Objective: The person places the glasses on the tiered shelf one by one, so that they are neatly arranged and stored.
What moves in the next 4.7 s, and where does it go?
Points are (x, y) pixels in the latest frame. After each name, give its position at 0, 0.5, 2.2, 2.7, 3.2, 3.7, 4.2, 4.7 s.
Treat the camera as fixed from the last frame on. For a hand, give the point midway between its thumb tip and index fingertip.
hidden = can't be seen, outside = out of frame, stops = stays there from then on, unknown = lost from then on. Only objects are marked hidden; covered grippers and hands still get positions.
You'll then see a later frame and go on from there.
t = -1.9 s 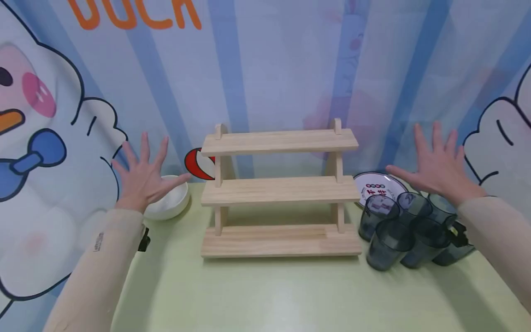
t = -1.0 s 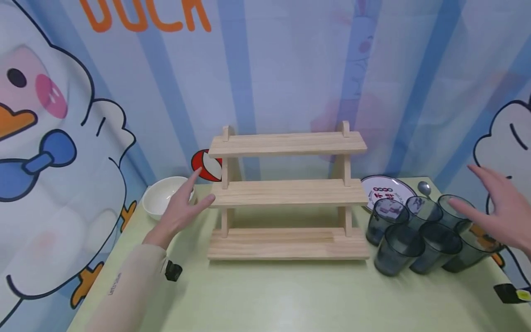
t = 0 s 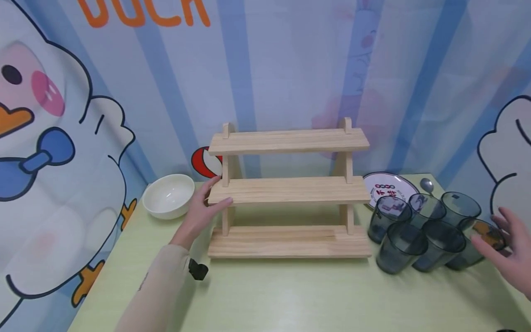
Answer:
dark blue translucent glass: (475, 245) (474, 245) hidden hidden (449, 181) (374, 171) (324, 158) (290, 130)
right hand: (471, 215) (465, 224) unknown

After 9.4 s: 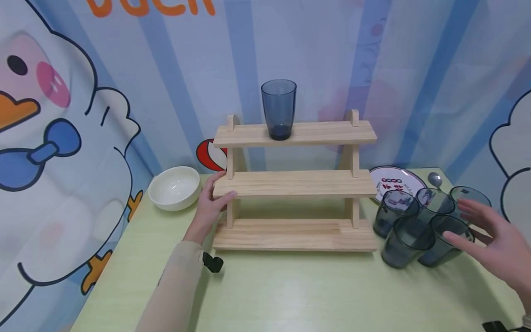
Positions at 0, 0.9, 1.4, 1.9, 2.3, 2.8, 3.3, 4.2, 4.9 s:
dark blue translucent glass: (445, 242) (446, 240) (446, 240) (448, 242) (460, 243) (478, 233) (464, 215) (410, 177) (366, 138)
right hand: (435, 209) (425, 223) (427, 223) (436, 224) (453, 225) (472, 214) (456, 197) (404, 161) (361, 126)

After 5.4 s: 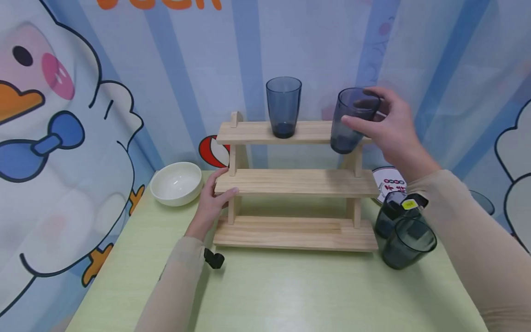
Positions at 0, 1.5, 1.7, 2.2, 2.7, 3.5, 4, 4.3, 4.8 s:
dark blue translucent glass: (353, 120) (336, 107) stops
right hand: (346, 108) (331, 92) (331, 91) (335, 95) (348, 108) (379, 138) (393, 167) (399, 184) (409, 206)

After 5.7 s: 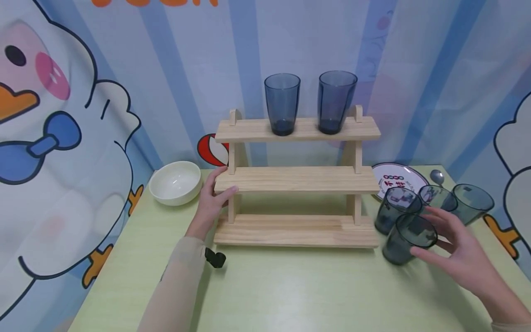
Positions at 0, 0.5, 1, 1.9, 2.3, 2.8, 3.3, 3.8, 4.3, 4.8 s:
dark blue translucent glass: (408, 239) (408, 238) (409, 239) (413, 242) (415, 240) (410, 230) (385, 214) (356, 194) (332, 176) (312, 170)
right hand: (404, 219) (399, 224) (397, 224) (400, 225) (403, 225) (399, 216) (376, 200) (349, 181) (325, 164) (308, 156)

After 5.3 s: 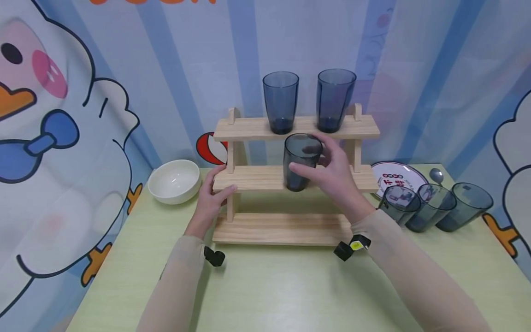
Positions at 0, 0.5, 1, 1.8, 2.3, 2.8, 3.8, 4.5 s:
dark blue translucent glass: (301, 161) (290, 158) (286, 157) stops
right hand: (298, 149) (286, 145) (281, 144) (284, 146) (294, 150) (307, 159) (361, 175) (426, 177)

